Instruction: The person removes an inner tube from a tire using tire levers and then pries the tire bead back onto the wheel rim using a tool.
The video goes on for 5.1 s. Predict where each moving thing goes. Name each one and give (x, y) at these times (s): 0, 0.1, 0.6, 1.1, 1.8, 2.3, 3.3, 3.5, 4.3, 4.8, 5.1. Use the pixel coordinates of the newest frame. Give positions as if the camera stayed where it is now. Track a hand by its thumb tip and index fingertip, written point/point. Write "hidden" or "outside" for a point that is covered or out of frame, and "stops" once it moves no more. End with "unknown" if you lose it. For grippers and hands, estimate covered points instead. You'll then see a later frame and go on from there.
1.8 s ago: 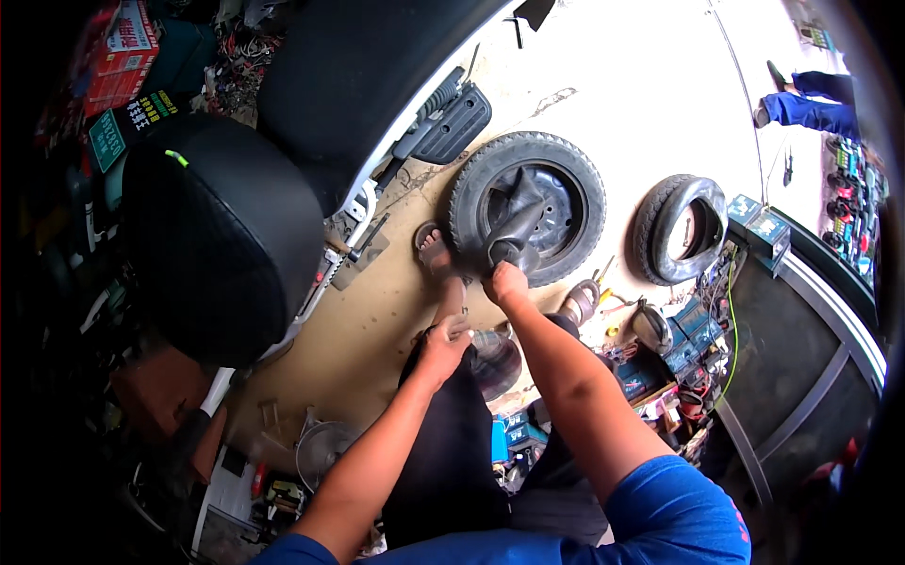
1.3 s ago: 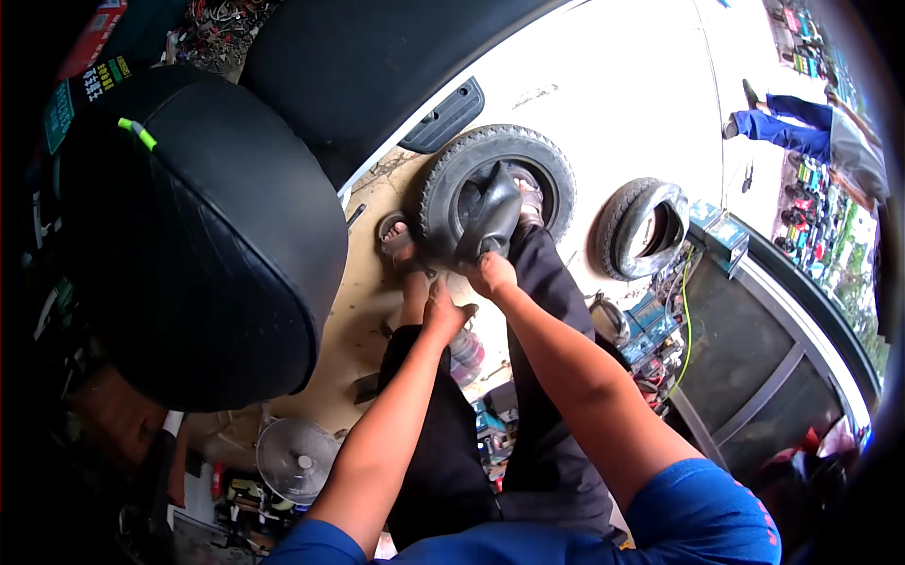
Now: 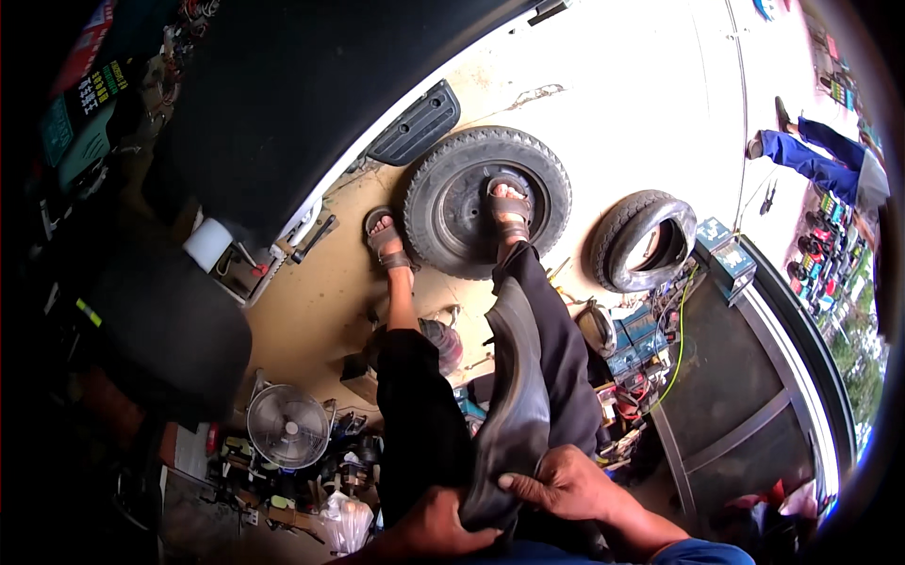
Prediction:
black rubber inner tube: (515, 410) (523, 418) (818, 73) hidden hidden hidden hidden hidden hidden hidden hidden
worn knobby tire: (486, 202) (486, 202) (486, 202) (486, 202) (497, 201) (493, 205) (535, 261) (507, 249) (494, 238) (544, 247) (518, 243)
steel wheel rim: (489, 209) (489, 209) (489, 209) (489, 209) (501, 209) (498, 212) (526, 240) (532, 247) (521, 239) (528, 263) (529, 262)
tire lever with orange handle: (544, 293) (544, 293) (544, 293) (544, 293) (544, 293) (544, 293) (544, 293) (544, 293) (524, 303) (528, 320) (534, 313)
red-handled screwdriver: hidden hidden hidden hidden (555, 288) (555, 288) (555, 288) (555, 288) (555, 288) (529, 291) (544, 285)
left hand: (498, 500)/(486, 464) (483, 481)/(469, 437) (445, 429)/(439, 407) (438, 458)/(436, 454) (469, 432)/(469, 420) (458, 425)/(457, 411) (520, 268)/(522, 227) (496, 256)/(494, 218) (478, 233)/(474, 199) (550, 237)/(558, 203) (518, 235)/(518, 197)
right hand: (508, 469)/(540, 479) (567, 411)/(568, 426) (815, 267)/(809, 262) (525, 331)/(524, 331) (419, 194)/(451, 187) (430, 192)/(447, 200) (538, 316)/(565, 275) (567, 297)/(560, 274) (506, 311)/(505, 310) (516, 338)/(520, 340) (517, 324)/(522, 328)

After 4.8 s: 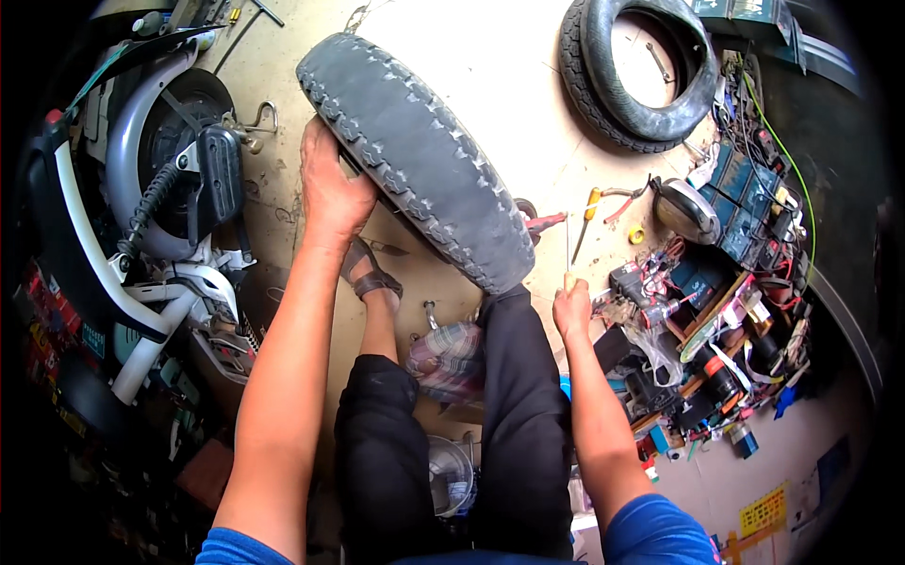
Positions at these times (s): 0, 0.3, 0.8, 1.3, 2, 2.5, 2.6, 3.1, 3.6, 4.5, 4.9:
worn knobby tire: (417, 162) (395, 185) (400, 180) (439, 147) (452, 146) (455, 147) (457, 146) (443, 137) (370, 190) (341, 220) (347, 205)
steel wheel rim: (385, 201) (391, 198) (402, 193) (412, 189) (420, 176) (423, 177) (426, 176) (404, 164) (332, 223) (307, 241) (299, 215)
tire lever with orange handle: (568, 257) (581, 244) (549, 280) (446, 314) (471, 274) (499, 249) (495, 250) (506, 243) (463, 290) (429, 271) (444, 254)
red-handled screwdriver: (546, 222) (571, 203) hidden hidden hidden hidden hidden hidden hidden hidden hidden
left hand: (383, 148)/(355, 108) (358, 179)/(329, 143) (359, 167)/(331, 130) (399, 126)/(369, 95) (451, 132)/(401, 106) (470, 134)/(421, 107) (474, 139)/(426, 110) (471, 152)/(424, 103) (408, 214)/(348, 202) (330, 236)/(322, 230) (318, 215)/(317, 218)
right hand: (564, 289)/(574, 288) (566, 269)/(579, 269) (551, 305)/(556, 303) (463, 366)/(479, 353) (457, 338)/(459, 335) (483, 304)/(476, 305) (475, 300)/(478, 296) (501, 284)/(487, 288) (479, 357)/(489, 311) (465, 280)/(490, 267) (487, 264)/(505, 235)

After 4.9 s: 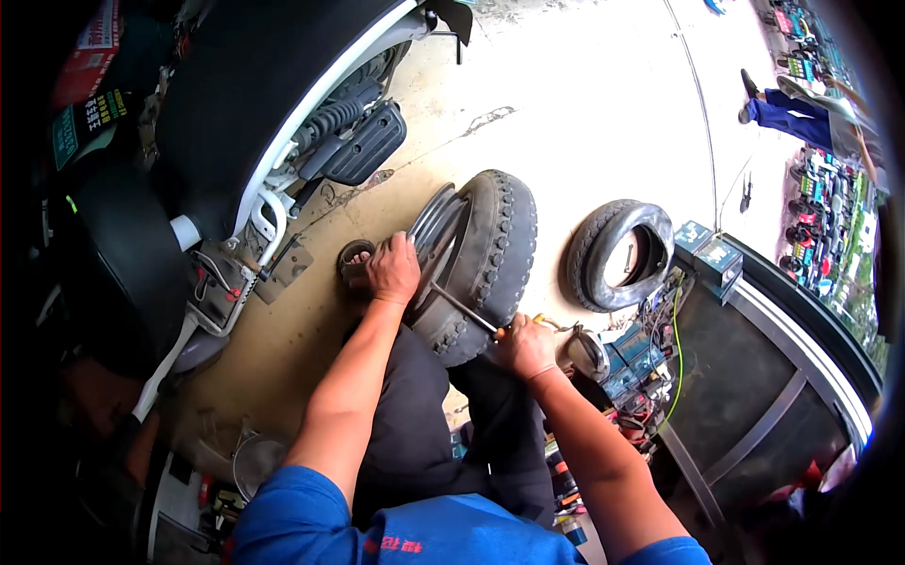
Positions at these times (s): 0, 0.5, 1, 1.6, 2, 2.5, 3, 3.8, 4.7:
worn knobby tire: (481, 266) (475, 258) (479, 273) (505, 270) (503, 282) (501, 275) stops
steel wheel rim: (436, 243) (462, 225) (461, 244) (478, 247) (508, 267) (502, 254) (508, 256) (494, 240) (521, 259)
tire lever with orange handle: (471, 314) (457, 301) (461, 327) (488, 340) (480, 339) (474, 337) (477, 338) (492, 305) (521, 298)
left hand: (410, 238)/(404, 237) (402, 228)/(393, 236) (420, 254)/(403, 262) (451, 277)/(436, 286) (452, 273)/(436, 283) (459, 272)/(436, 272) (463, 260)/(444, 257) (446, 246)/(427, 255) (461, 248)/(443, 257)
right hand: (499, 334)/(517, 323) (484, 309)/(496, 298) (489, 339)/(497, 331) (515, 344)/(518, 338) (505, 350)/(515, 343) (497, 347)/(504, 338) (488, 372)/(510, 354) (515, 328)/(536, 323) (538, 325)/(543, 324)

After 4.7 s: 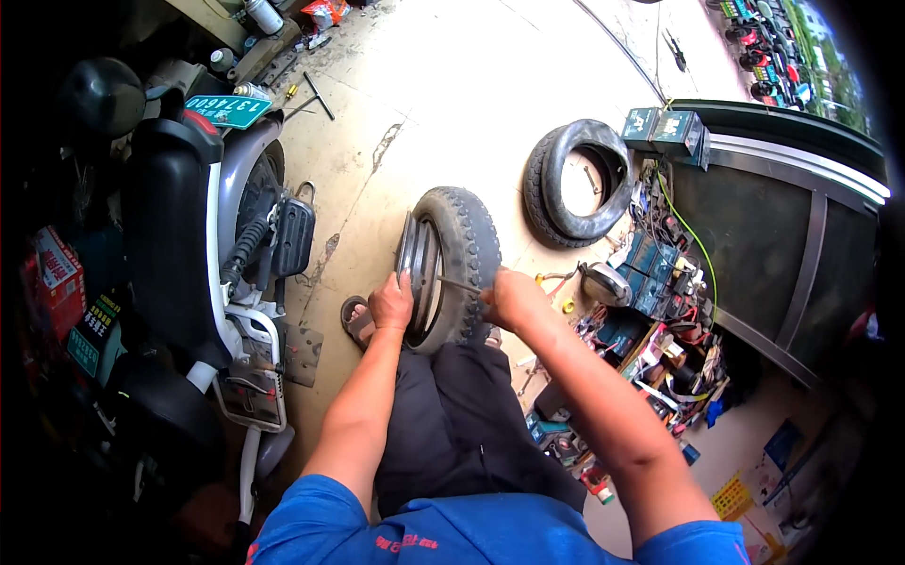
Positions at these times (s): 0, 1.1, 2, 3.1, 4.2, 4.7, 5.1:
worn knobby tire: (452, 268) (446, 272) (453, 276) (469, 266) (468, 240) (480, 246) (477, 240)
steel wheel rim: (417, 268) (399, 272) (446, 271) (446, 271) (443, 209) (474, 199) (479, 191)
tire lever with orange handle: (467, 287) (469, 286) (463, 277) hidden hidden hidden (474, 251)
left hand: (406, 270)/(399, 284) (390, 277)/(383, 284) (433, 331)/(418, 322) (486, 310)/(491, 299) (501, 300)/(495, 300) (497, 267)/(489, 253) (483, 272)/(477, 265)
right hand: (493, 301)/(500, 297) (492, 297)/(505, 293) (503, 292)/(508, 293) (470, 231)/(515, 223) (516, 194)/(535, 193) (496, 212)/(534, 213) (494, 203)/(530, 200)

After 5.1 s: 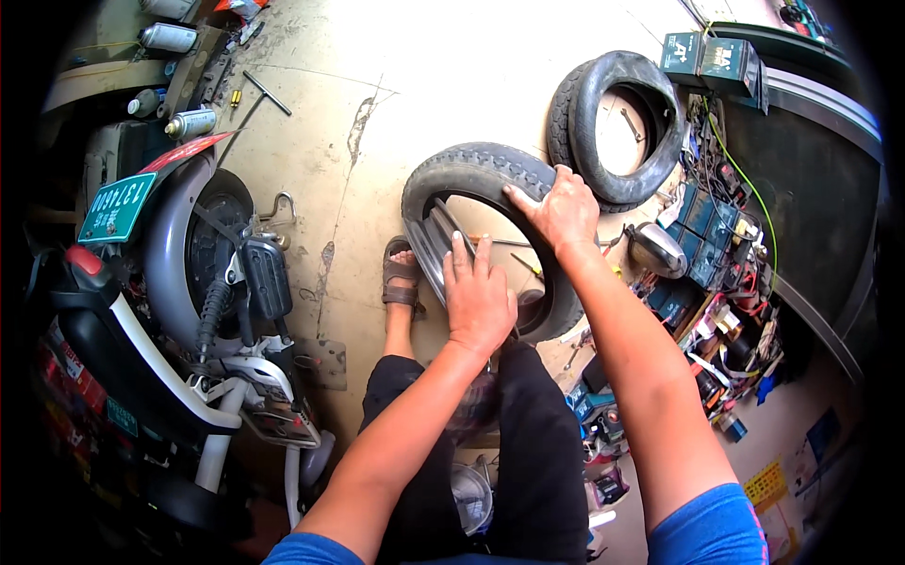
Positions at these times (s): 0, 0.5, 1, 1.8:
worn knobby tire: (495, 240) (510, 234) (536, 243) (530, 293)
steel wheel rim: (445, 261) (455, 292) (436, 296) (389, 259)
left hand: (503, 290)/(495, 281) (430, 328)/(433, 311) (397, 325)/(342, 297) (365, 271)/(315, 247)
right hand: (512, 190)/(561, 177) (537, 179)/(577, 169) (525, 192)/(568, 182) (558, 309)/(578, 263)

